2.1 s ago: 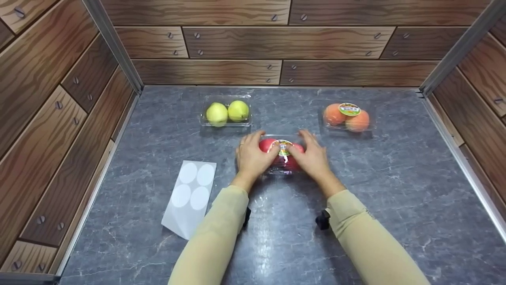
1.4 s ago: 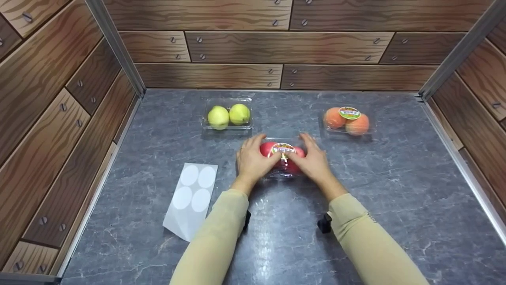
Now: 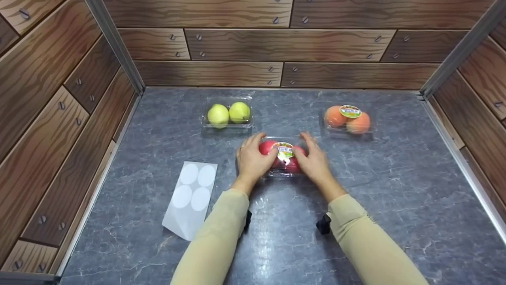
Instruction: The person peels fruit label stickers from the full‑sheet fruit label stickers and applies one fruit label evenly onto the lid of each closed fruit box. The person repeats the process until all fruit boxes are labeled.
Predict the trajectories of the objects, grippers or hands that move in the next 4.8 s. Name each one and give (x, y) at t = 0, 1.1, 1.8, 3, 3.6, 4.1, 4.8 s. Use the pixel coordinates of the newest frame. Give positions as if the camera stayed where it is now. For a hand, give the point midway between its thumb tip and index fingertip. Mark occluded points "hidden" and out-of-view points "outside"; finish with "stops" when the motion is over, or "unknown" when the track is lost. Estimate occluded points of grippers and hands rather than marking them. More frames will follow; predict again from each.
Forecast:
clear box of red fruit: (282, 156) (282, 156) (282, 155) (287, 148) (289, 140) (290, 134) (291, 125)
left hand: (278, 144) (278, 158) (275, 162) (280, 152) (283, 146) (284, 139) (285, 131)
right hand: (304, 144) (303, 157) (304, 163) (307, 154) (309, 147) (310, 140) (310, 131)

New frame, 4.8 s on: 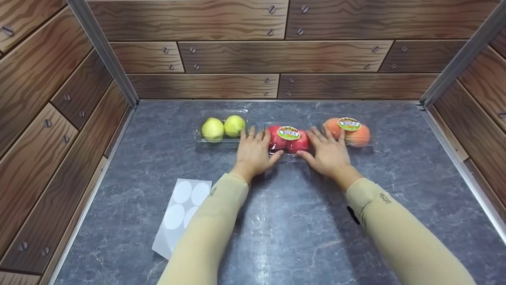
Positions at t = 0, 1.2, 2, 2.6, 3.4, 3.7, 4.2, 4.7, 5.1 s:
clear box of red fruit: (288, 139) (289, 128) stops
left hand: (282, 145) (283, 133) (281, 128) (236, 124) (217, 130) (215, 132) (217, 133) (218, 135) (220, 140)
right hand: (308, 145) (308, 134) (311, 131) (299, 128) (256, 131) (246, 132) (244, 137) (246, 139) (248, 142)

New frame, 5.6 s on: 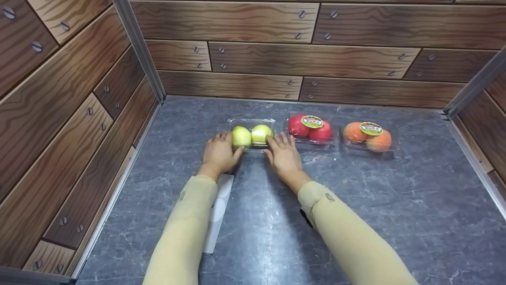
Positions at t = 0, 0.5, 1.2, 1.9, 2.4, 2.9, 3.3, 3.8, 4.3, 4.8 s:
clear box of green fruit: (251, 135) (254, 140) (258, 148) (263, 155) (267, 161) (275, 164) (282, 165) (287, 165) (291, 166) (293, 166)
left hand: (245, 143) (246, 148) (251, 155) (256, 164) (259, 169) (267, 172) (273, 173) (279, 173) (282, 174) (284, 174)
right hand: (273, 147) (276, 152) (280, 159) (286, 168) (291, 174) (299, 178) (305, 178) unknown

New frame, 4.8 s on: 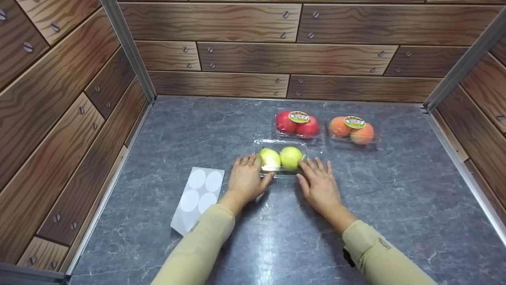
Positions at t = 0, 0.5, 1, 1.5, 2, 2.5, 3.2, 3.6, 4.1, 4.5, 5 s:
sheet of oval fruit label stickers: (198, 201) (198, 201) (198, 201) (198, 201) (198, 201) (198, 201) (198, 201) (198, 201) (186, 203) (183, 200) (184, 194)
left hand: (273, 167) (261, 163) (231, 174) (208, 174) (197, 182) (203, 175) (204, 174) (206, 170) (205, 170) (206, 162) (214, 151)
right hand: (304, 171) (304, 169) (287, 166) (242, 178) (225, 197) (227, 199) (227, 198) (227, 199) (227, 198) (234, 182) (250, 162)

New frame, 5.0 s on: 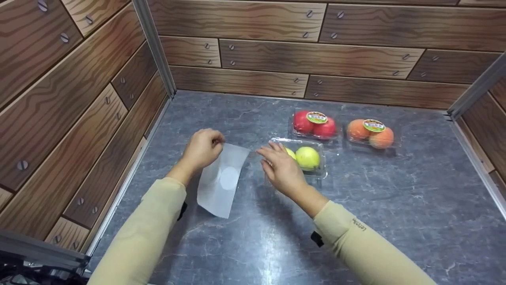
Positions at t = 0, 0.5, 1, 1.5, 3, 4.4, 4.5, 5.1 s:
sheet of oval fruit label stickers: (221, 179) (233, 165) (251, 167) (254, 154) (245, 155) (239, 171) stops
left hand: (232, 147) (246, 140) (265, 156) (254, 144) (248, 149) (257, 151) stops
right hand: (267, 160) (269, 144) (273, 141) (272, 144) (265, 145) (259, 152) stops

